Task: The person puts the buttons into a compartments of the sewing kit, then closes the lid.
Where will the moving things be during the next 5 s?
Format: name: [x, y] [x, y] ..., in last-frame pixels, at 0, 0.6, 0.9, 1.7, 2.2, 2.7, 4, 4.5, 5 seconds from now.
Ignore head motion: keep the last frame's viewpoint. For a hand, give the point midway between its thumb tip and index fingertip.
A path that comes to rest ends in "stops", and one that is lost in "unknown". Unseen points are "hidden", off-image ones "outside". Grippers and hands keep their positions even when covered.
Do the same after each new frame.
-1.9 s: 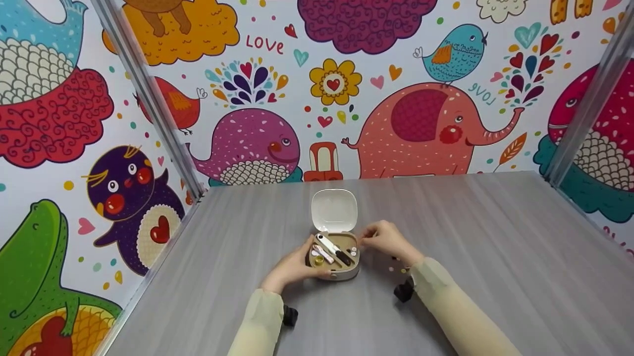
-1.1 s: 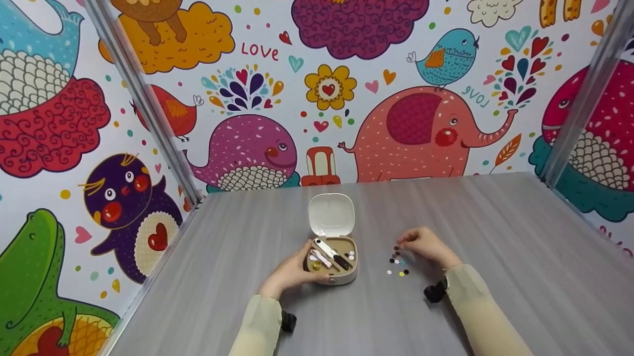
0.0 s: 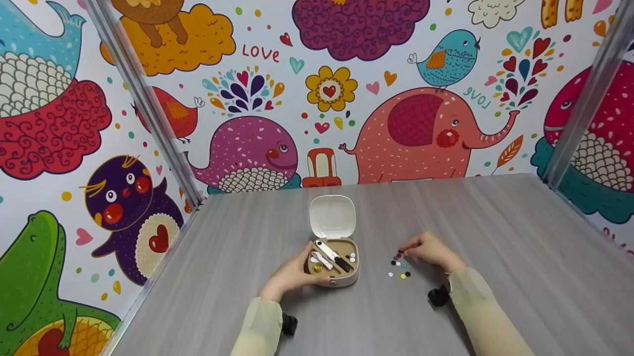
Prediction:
brown button: [400, 255] [403, 255] [404, 255] [406, 259] [409, 253] [409, 250] [377, 247] [361, 246] [352, 246]
right hand: [402, 256] [403, 258] [404, 260] [408, 261] [412, 257] [410, 253] [377, 250] [361, 248] [354, 251]

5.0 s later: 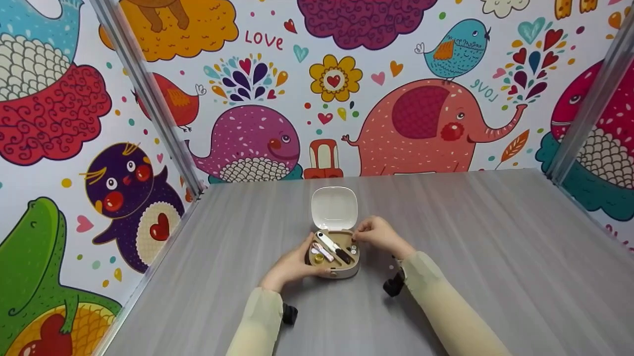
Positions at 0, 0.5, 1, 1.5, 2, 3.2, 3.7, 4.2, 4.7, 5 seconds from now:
right hand: [355, 243] [348, 246] [345, 247] [347, 247] [380, 243] [400, 255] [405, 258] [405, 246] stops

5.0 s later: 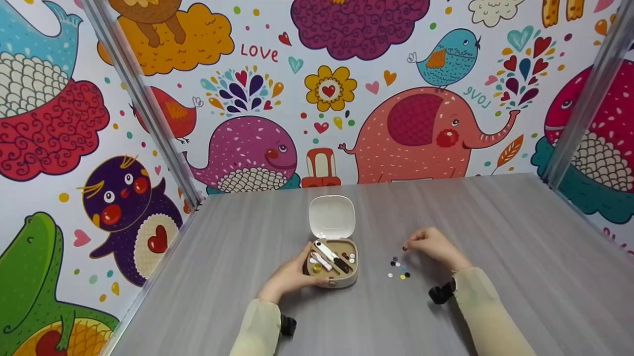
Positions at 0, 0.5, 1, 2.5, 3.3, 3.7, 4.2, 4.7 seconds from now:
red button: [405, 248] [395, 244] [377, 241] [348, 249] stops
right hand: [405, 251] [395, 248] [378, 245] [349, 254] [357, 252] [389, 249] [396, 258] [395, 264]

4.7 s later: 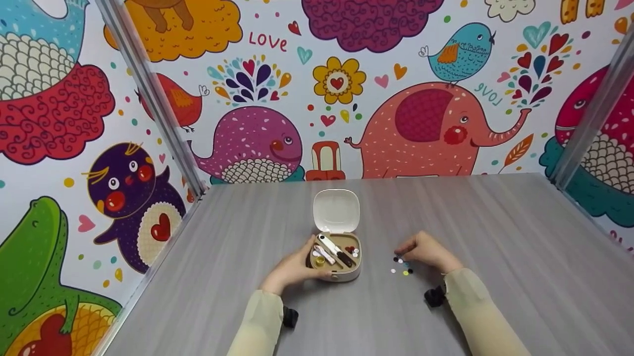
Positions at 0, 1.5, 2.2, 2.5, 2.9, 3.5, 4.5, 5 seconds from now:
purple button: [397, 255] [407, 251] [399, 243] [388, 238] [370, 239] [356, 242] stops
right hand: [399, 260] [408, 254] [399, 247] [388, 242] [370, 243] [356, 247] [378, 246] [396, 260]

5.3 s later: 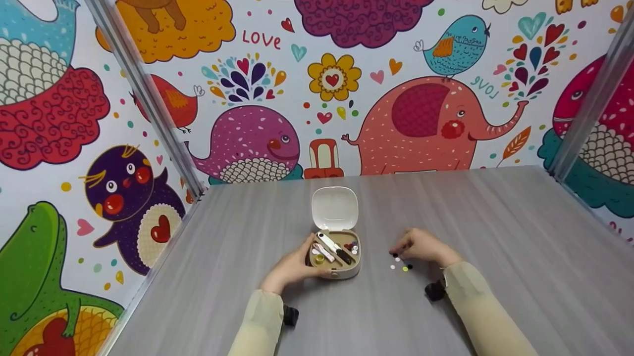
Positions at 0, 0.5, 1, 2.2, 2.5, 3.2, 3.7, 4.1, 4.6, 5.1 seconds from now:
black button: [394, 255] [397, 255] [400, 253] [390, 239] [373, 238] [351, 238] [344, 242] stops
right hand: [395, 260] [398, 261] [401, 257] [391, 242] [374, 240] [352, 242] [345, 245] [343, 246] [359, 243] [396, 253]

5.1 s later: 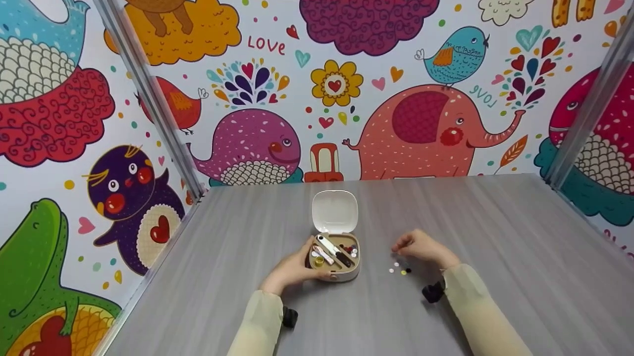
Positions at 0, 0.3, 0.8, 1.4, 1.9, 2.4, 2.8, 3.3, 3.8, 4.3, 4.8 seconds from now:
light blue button: [404, 262] [404, 262] [404, 265] [408, 265] [412, 260] [416, 252] [417, 250] [406, 247] [380, 241] [361, 238] [349, 241]
right hand: [395, 257] [404, 267] [406, 269] [409, 269] [413, 262] [416, 254] [417, 252] [405, 250] [379, 243] [361, 243] [350, 245]

